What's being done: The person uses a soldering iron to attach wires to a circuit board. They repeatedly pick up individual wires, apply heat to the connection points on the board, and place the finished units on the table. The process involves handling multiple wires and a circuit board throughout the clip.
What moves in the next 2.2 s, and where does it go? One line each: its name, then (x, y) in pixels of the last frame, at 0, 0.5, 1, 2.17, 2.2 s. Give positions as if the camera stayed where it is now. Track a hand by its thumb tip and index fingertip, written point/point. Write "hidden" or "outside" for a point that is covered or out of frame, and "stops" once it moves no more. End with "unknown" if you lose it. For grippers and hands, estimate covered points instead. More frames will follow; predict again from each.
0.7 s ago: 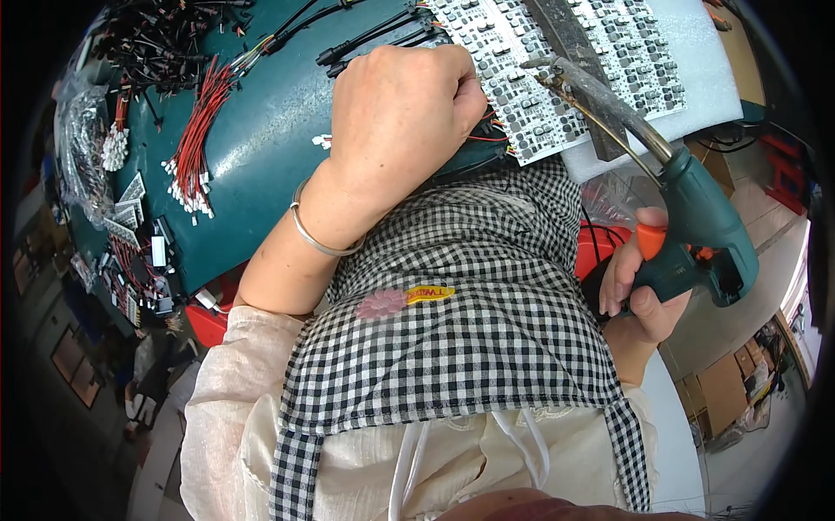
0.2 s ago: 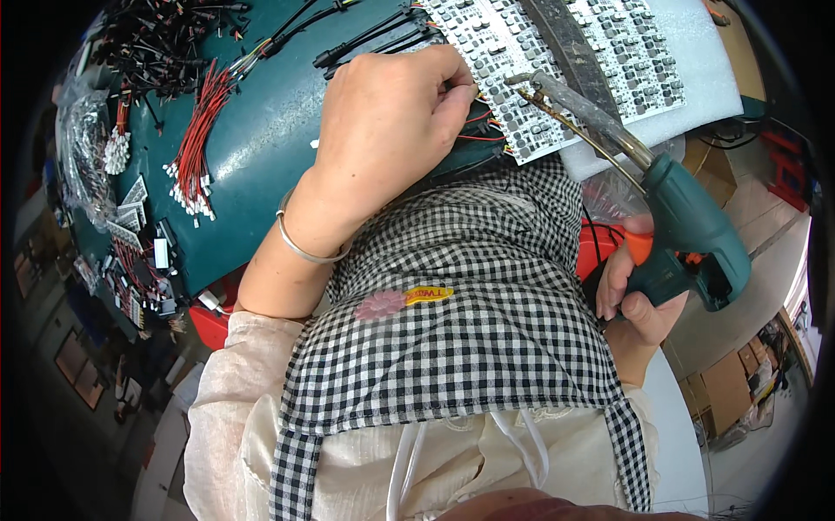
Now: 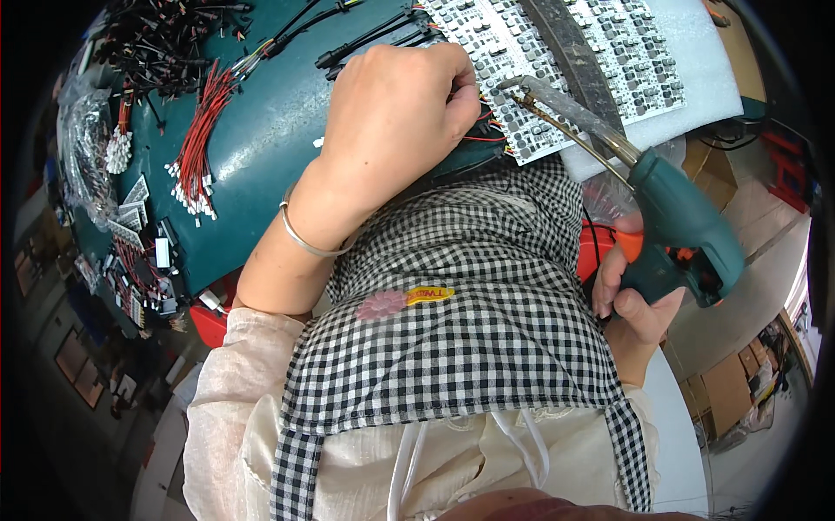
green soldering gun: (668, 208) (647, 207) (689, 201) (726, 187) (724, 184)
left hand: (461, 87)/(456, 83) (460, 86)/(457, 85) (466, 86)/(463, 85) (251, 106)/(247, 87) (214, 105)/(209, 90)
right hand: (623, 298)/(623, 218) (597, 285)/(614, 236) (637, 285)/(637, 218) (683, 269)/(682, 177) (683, 269)/(682, 178)

